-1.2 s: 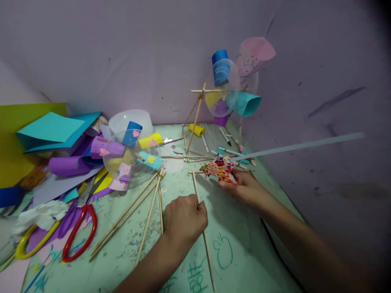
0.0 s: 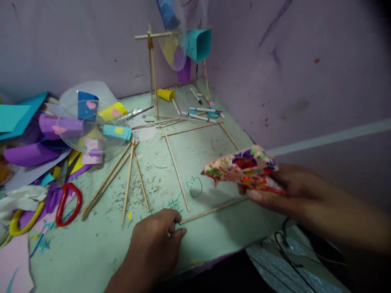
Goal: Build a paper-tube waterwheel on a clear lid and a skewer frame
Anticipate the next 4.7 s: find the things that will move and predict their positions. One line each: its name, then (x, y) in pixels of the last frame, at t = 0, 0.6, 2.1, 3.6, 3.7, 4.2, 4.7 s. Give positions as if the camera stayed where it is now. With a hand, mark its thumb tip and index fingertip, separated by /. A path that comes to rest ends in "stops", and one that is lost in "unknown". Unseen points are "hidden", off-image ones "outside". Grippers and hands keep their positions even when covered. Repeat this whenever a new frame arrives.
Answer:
floral-patterned hot glue gun: (246, 168) (226, 220) (224, 222) (217, 189) (213, 186) (211, 181) (210, 180)
thin wooden skewer: (223, 207) (227, 203) (222, 205) (215, 202) stops
left hand: (176, 228)/(178, 225) (179, 222)/(181, 225) (177, 225)/(181, 225) (181, 187)/(174, 200) stops
right hand: (245, 193)/(231, 187) (225, 236)/(216, 220) (222, 240)/(218, 229) (216, 207)/(207, 194) (214, 204)/(204, 189) (209, 195)/(201, 185) (209, 196)/(201, 189)

